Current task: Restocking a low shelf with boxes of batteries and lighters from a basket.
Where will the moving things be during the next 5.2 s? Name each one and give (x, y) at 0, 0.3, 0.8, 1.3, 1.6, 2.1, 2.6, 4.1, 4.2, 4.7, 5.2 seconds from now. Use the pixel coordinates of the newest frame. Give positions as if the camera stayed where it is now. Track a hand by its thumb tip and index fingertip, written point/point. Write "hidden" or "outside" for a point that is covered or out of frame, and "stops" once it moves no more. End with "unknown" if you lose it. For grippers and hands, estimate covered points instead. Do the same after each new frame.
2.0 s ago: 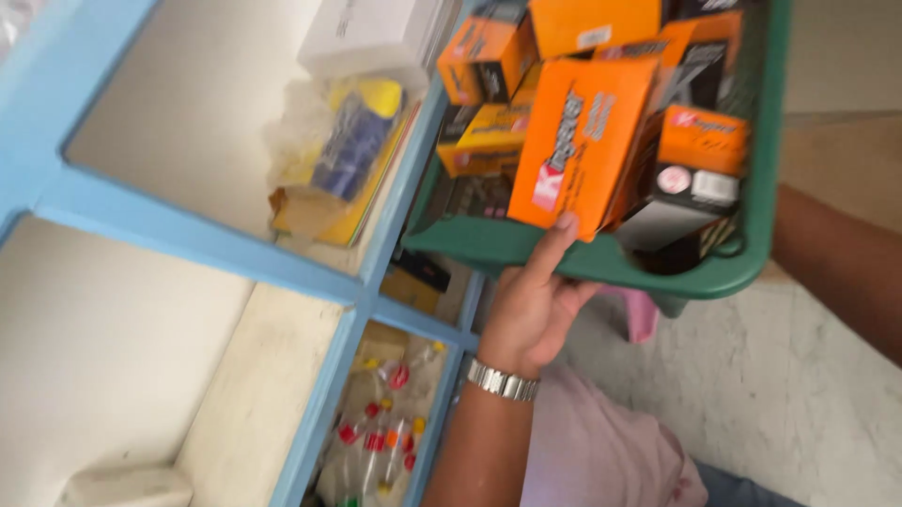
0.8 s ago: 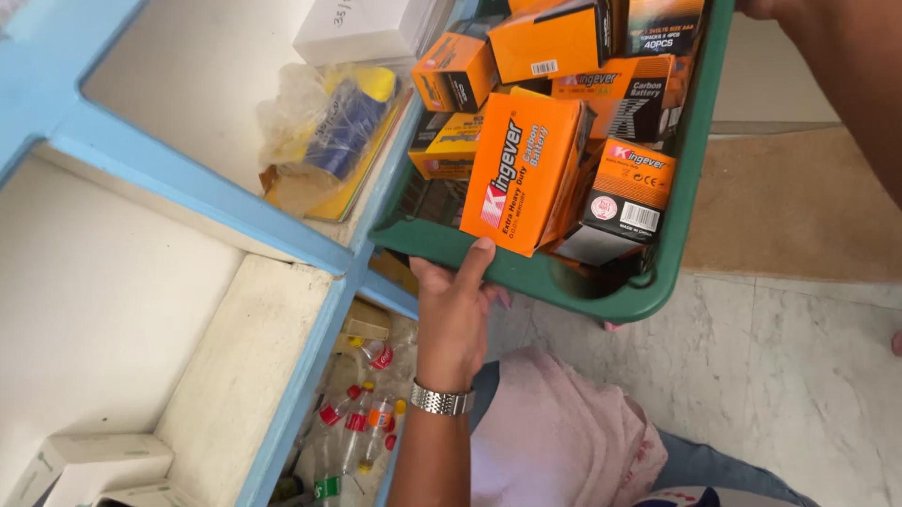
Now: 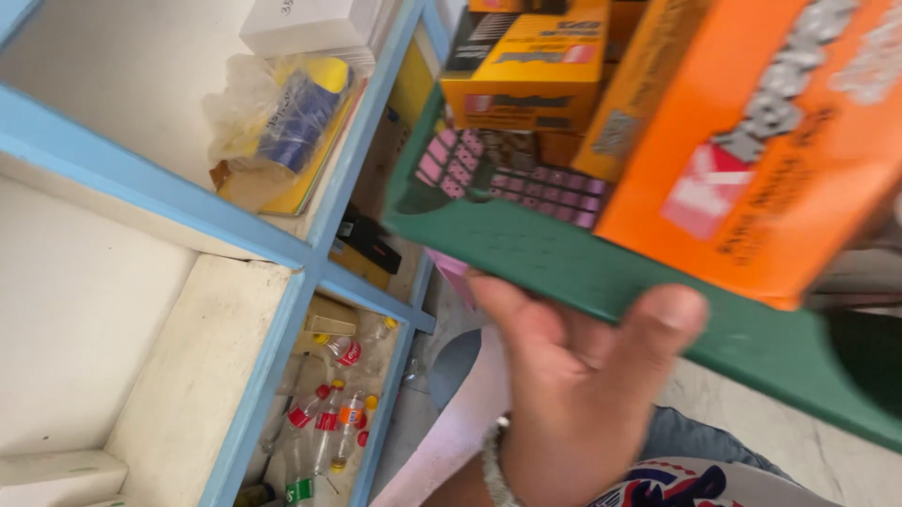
green plastic basket: (662, 183) (786, 198) (755, 239) (714, 321) (722, 324) (729, 312) stops
pink plastic stool: (500, 183) (500, 183) (500, 183) (500, 183) (500, 183) (499, 187) (497, 158) (501, 178) (500, 183) (497, 172) (497, 172)
orange battery box with loose flap: hidden hidden (711, 70) (586, 167) (586, 167) (586, 167) (575, 160) (647, 125) (662, 119) (572, 254) (572, 283)
small orange and black battery box: (541, 59) (698, 42) (637, 162) (624, 235) (637, 232) stops
large orange Kingever battery box: (768, 141) outside (764, 276) (715, 367) (725, 353) stops
slim orange and black battery box: hidden hidden (837, 304) (771, 388) (792, 387) (792, 387) (792, 387) (792, 387) (792, 387) (792, 387) hidden
left hand: (677, 299)/(542, 192) outside/(723, 353) (734, 358)/(677, 324) (696, 412)/(690, 413) (699, 391)/(650, 372) (472, 228)/(409, 208) (475, 214)/(417, 197) (476, 222)/(418, 201) (475, 226)/(418, 204) (562, 280)/(520, 219) (549, 287)/(541, 264)

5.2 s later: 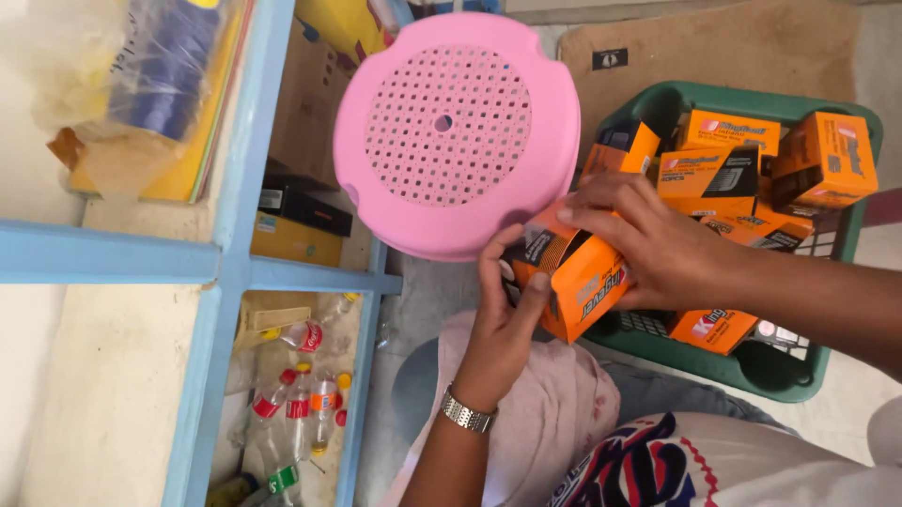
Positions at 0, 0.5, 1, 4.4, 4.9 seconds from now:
green plastic basket: (726, 239) (726, 239) (726, 239) (731, 210) (723, 244)
orange battery box with loose flap: (571, 272) (621, 269) (616, 275) (636, 259) (620, 282)
large orange Kingever battery box: (715, 327) (715, 327) (715, 327) (715, 327) (727, 295)
slim orange and black battery box: (809, 333) (809, 333) (809, 333) (809, 333) (788, 316)
left hand: (540, 279)/(522, 235) (487, 288)/(471, 245) (456, 290)/(450, 257) unknown
right hand: (603, 314)/(562, 225) (634, 310)/(599, 236) (609, 291)/(595, 228) (864, 179)/(827, 187) (825, 232)/(809, 203)

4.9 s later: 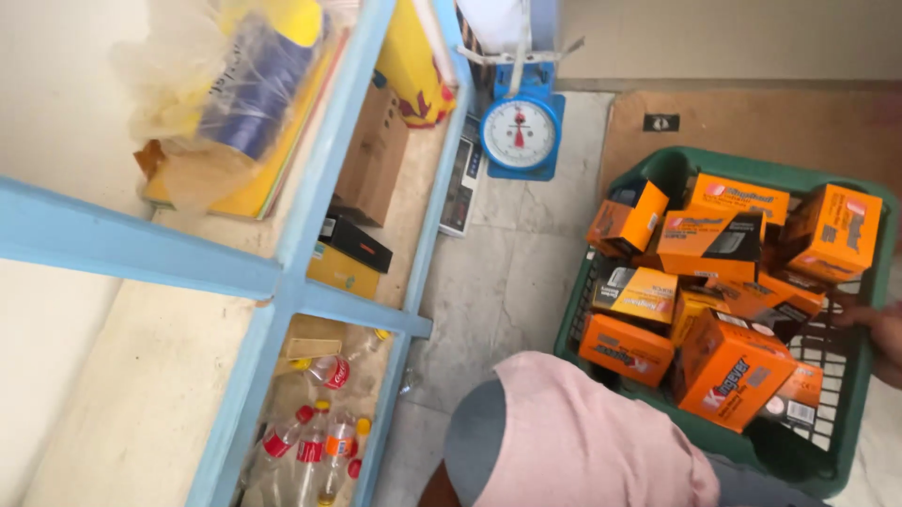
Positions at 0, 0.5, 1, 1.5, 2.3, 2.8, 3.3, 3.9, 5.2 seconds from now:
green plastic basket: (726, 317) (682, 274) (562, 259) (571, 260) (559, 269) stops
orange battery box with loose flap: (626, 349) (594, 327) (511, 323) (532, 328) (532, 328) (532, 328) (532, 328) (532, 328) hidden
small orange and black battery box: (627, 217) (575, 186) (468, 210) (477, 214) (484, 216) (478, 225) (477, 264) (467, 316) outside
large orange Kingever battery box: (733, 369) (699, 340) (585, 308) (606, 318) (606, 318) (606, 318) (606, 318) hidden hidden
slim orange and black battery box: (795, 394) (768, 356) (639, 301) (653, 304) hidden hidden hidden hidden hidden

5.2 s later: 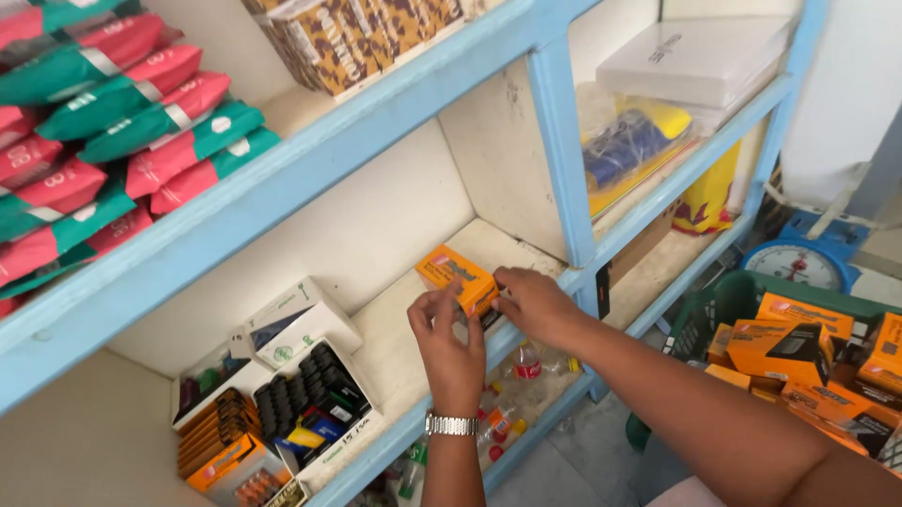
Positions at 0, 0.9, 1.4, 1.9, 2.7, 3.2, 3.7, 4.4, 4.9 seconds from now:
small orange and black battery box: (458, 279) (394, 305) (383, 301) (380, 291) (385, 283) (380, 282) (385, 277) (379, 275) (373, 285)
left hand: (474, 323)/(459, 281) (425, 338)/(378, 310) (423, 341)/(367, 313) (418, 334)/(362, 315) (426, 324)/(366, 307) (423, 308)/(380, 296) (405, 288)/(373, 292) (443, 308)/(423, 291) (547, 314)/(550, 294)
right hand: (497, 304)/(498, 287) (438, 322)/(420, 293) (431, 334)/(405, 293) (424, 292)/(382, 261) (402, 291)/(400, 255) (408, 286)/(401, 271) (413, 288)/(400, 279) (543, 292)/(533, 287) (811, 388)/(794, 374)

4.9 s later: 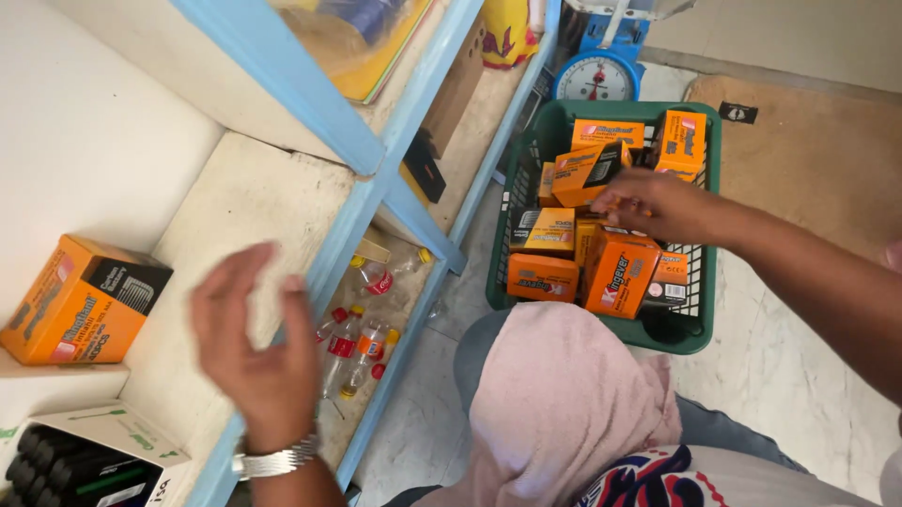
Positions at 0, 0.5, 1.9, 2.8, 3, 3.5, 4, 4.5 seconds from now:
large orange Kingever battery box: (620, 273) (618, 268) (483, 261) (207, 286) (91, 320) (135, 306) (147, 279) (179, 176)
left hand: (287, 282)/(273, 256) (423, 306)/(408, 272) (480, 298)/(427, 234) (275, 357)/(176, 330) (180, 368)/(56, 358) (165, 354)/(97, 328) (218, 313)/(67, 335) (194, 233)/(96, 200)
right hand: (608, 225)/(594, 214) (619, 271)/(615, 221) (498, 280)/(496, 221) (319, 335)/(292, 241) (212, 354)/(184, 267) (217, 352)/(189, 282) (258, 306)/(188, 286) (267, 242)/(236, 213)

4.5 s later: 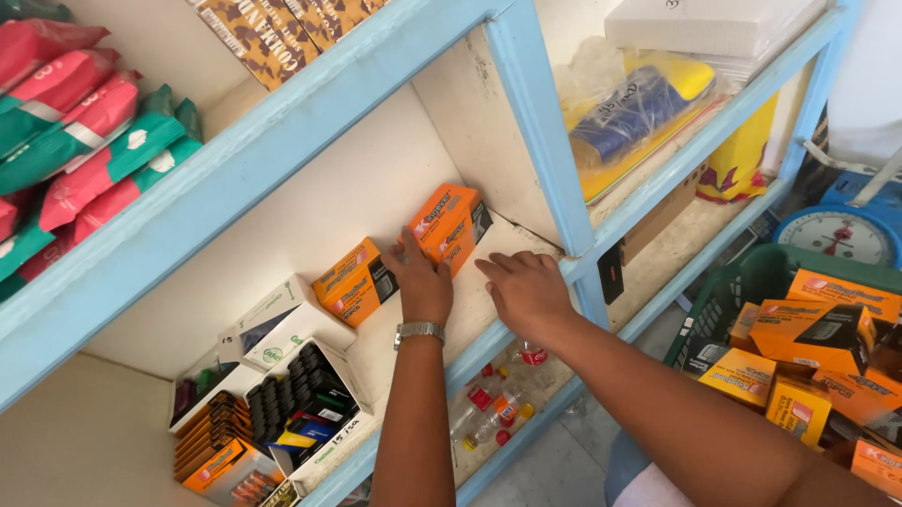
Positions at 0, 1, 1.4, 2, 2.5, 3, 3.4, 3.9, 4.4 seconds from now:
small orange and black battery box: (355, 282) (355, 282) (355, 282) (368, 269) (377, 268) (393, 254) (390, 252) (393, 253) (414, 244)
left hand: (442, 265)/(402, 229) (453, 260)/(415, 226) (459, 263)/(411, 225) (387, 275)/(360, 246) (404, 272)/(379, 251) (412, 262)/(393, 231) (435, 262)/(418, 225) (430, 258)/(405, 228) (440, 255)/(433, 223)
right hand: (493, 288)/(481, 261) (483, 264)/(478, 228) (479, 256)/(475, 223) (477, 253)/(475, 224) (477, 259)/(472, 226) (479, 253)/(472, 210) (488, 250)/(469, 218) (483, 240)/(468, 214) (679, 311)/(657, 295)

